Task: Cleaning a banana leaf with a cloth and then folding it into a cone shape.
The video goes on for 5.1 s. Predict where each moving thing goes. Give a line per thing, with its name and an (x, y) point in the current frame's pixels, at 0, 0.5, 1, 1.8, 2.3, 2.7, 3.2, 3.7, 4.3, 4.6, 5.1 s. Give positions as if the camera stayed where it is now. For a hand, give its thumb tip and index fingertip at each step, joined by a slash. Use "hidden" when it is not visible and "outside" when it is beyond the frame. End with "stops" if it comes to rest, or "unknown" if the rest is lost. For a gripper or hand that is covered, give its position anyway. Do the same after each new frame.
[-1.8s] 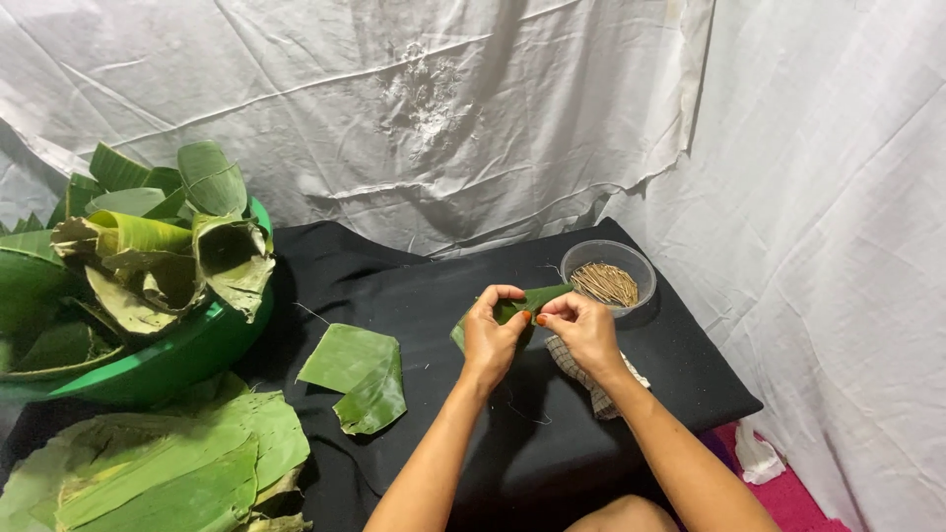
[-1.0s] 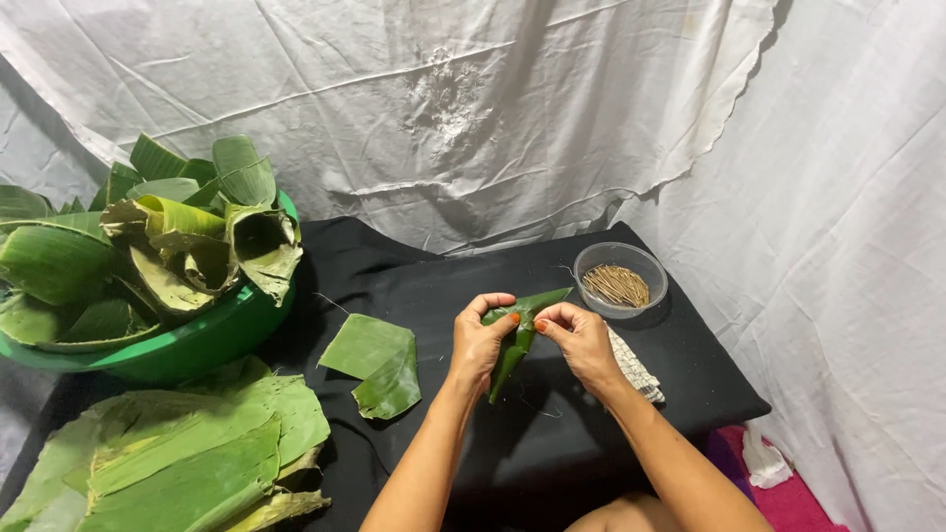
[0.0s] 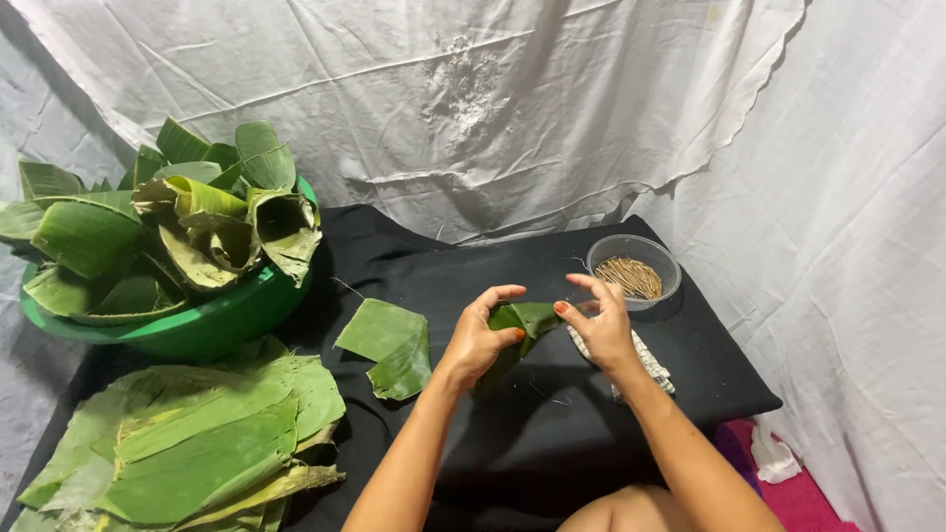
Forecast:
green banana leaf cone: (523, 325) (501, 336) (492, 342) (487, 357) (491, 350) (490, 360) (494, 366) (497, 357) (491, 358) (488, 364) (489, 369)
left hand: (531, 338)/(530, 291) (471, 348)/(459, 295) (454, 370)/(455, 358) (446, 375)/(448, 365) (446, 364)/(450, 343) (441, 371)/(443, 335) (436, 352)/(447, 344) (476, 386)/(466, 347) (459, 371)/(465, 364) (452, 367)/(460, 348) (451, 364)/(458, 337)
right hand: (553, 307)/(569, 278) (562, 326)/(559, 315) (546, 364)/(541, 348) (534, 374)/(528, 350) (543, 365)/(548, 356) (543, 370)/(548, 359) (547, 366)/(549, 346) (548, 362)/(554, 351) (552, 361)/(549, 344) (550, 358)/(550, 347) (547, 366)/(547, 346)

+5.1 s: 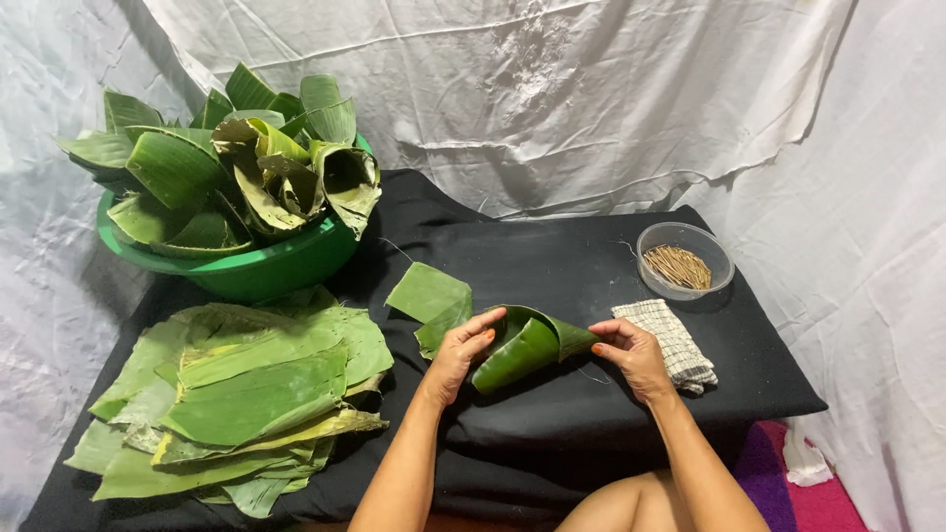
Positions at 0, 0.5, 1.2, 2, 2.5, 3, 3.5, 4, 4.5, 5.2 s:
green banana leaf cone: (531, 344) (531, 349) (528, 335) (526, 327) (529, 328) (529, 344) (536, 352) (538, 345) (537, 330) (481, 391)
left hand: (496, 334)/(504, 310) (497, 361)/(501, 300) (488, 325)/(497, 314) (485, 331)/(484, 311) (483, 349)/(481, 296) (477, 326)/(491, 305) (501, 348)/(500, 327) (496, 325)/(504, 323) (513, 354)/(515, 325) (444, 425)/(432, 355)
right hand: (587, 348)/(589, 330) (588, 351)/(589, 334) (582, 347)/(578, 327) (580, 353)/(575, 336) (584, 347)/(582, 329) (579, 362)/(577, 336) (588, 369)/(577, 333) (592, 348)/(589, 327) (599, 367)/(606, 342) (538, 446)/(542, 410)

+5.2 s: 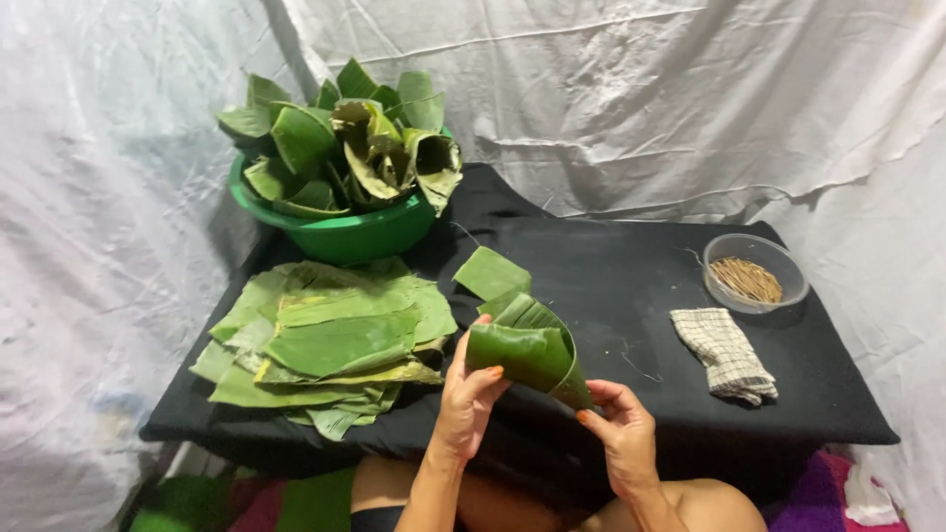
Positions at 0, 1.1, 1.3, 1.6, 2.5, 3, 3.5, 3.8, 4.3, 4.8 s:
green banana leaf cone: (532, 355) (431, 300) (424, 294) (416, 278) (343, 153) (324, 78) (331, 80) (333, 81) (333, 81) (333, 68)
green plastic basin of leaf cones: (344, 189) (344, 189) (344, 189) (344, 189) (344, 189) (344, 189) (344, 189) (344, 189) (352, 176) (363, 179)
leaf cone with pale ragged rim: (435, 166) (435, 166) (435, 166) (435, 166) (435, 166) (435, 166) (435, 166) (435, 166) (435, 166) (414, 155)
left hand: (497, 375)/(491, 318) (395, 326)/(395, 288) (382, 315)/(378, 273) (367, 279)/(355, 246) (305, 180)/(301, 142) (296, 104)/(296, 79) (308, 94)/(292, 79) (323, 121)/(304, 95) (351, 215)/(295, 229) (314, 210)/(276, 193)
right hand: (580, 420)/(587, 387) (509, 296)/(518, 272) (501, 264)/(504, 247) (477, 240)/(481, 218) (376, 152)/(392, 101) (351, 91)/(377, 54) (359, 106)/(369, 77) (375, 112)/(373, 82) (486, 162)/(490, 153) (445, 192)/(448, 171)

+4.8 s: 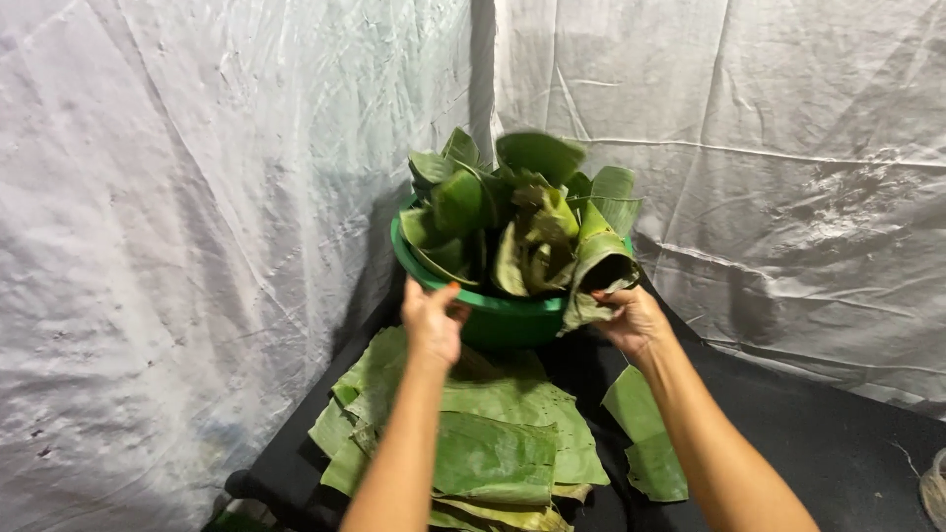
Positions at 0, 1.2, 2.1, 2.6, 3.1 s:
green banana leaf cone: (538, 158) (482, 174) stops
leaf cone with pale ragged rim: (602, 270) (569, 304) (500, 288) (438, 297) (460, 291)
left hand: (458, 286)/(424, 257) (459, 309)/(407, 289) (456, 292)/(408, 267) (405, 295)/(413, 284) (445, 290)/(430, 278)
right hand: (595, 297)/(602, 273) (601, 312)/(605, 309) (525, 303)/(542, 267) (511, 316)/(519, 282) (561, 329)/(569, 293)

